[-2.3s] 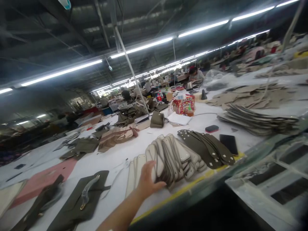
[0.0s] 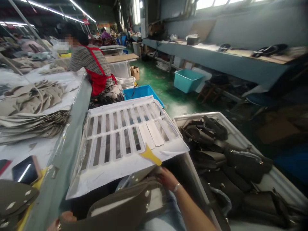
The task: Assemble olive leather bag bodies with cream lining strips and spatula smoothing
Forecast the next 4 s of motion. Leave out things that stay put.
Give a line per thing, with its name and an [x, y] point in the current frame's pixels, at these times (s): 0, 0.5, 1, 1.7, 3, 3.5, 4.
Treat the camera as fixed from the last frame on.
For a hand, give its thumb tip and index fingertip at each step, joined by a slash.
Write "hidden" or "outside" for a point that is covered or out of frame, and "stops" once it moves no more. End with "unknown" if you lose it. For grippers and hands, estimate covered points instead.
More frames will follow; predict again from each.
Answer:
olive leather bag body: [147, 209] [147, 209] [147, 209] [134, 186] hidden hidden hidden
cream plate with corner holes: [140, 176] [152, 156] [132, 155] stops
olive oval panel with white tabs: hidden hidden [117, 221] [126, 210] [125, 211] [126, 211] [127, 209]
right hand: [159, 168]/[158, 172] [155, 160]/[153, 160] [156, 157]/[142, 167] [159, 193]/[167, 197] unknown

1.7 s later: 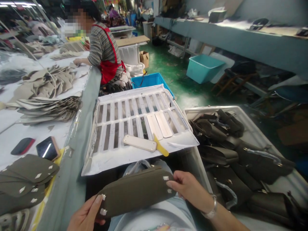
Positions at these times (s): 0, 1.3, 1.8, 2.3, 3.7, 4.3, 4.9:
left hand: [103, 195]/[105, 195] [100, 197]/[96, 204] [99, 199]/[94, 205] [101, 198]/[94, 205] [165, 199]/[163, 171] [122, 202]/[119, 189] [98, 203]/[94, 208]

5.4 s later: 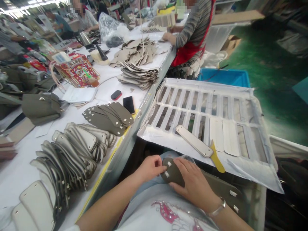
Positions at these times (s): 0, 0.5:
right hand: [174, 181]/[174, 161] [173, 171]/[173, 159]

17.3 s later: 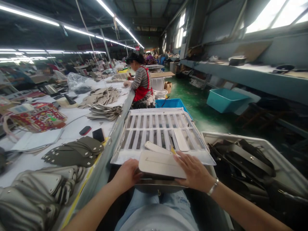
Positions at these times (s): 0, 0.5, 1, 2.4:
olive leather bag body: hidden [156, 186] [150, 187] [161, 176]
cream lining strip: [163, 164] [155, 169] [151, 174] [163, 175]
right hand: [178, 176]/[174, 156] [169, 174]/[160, 166] [168, 186]/[157, 171] [192, 177]/[181, 169]

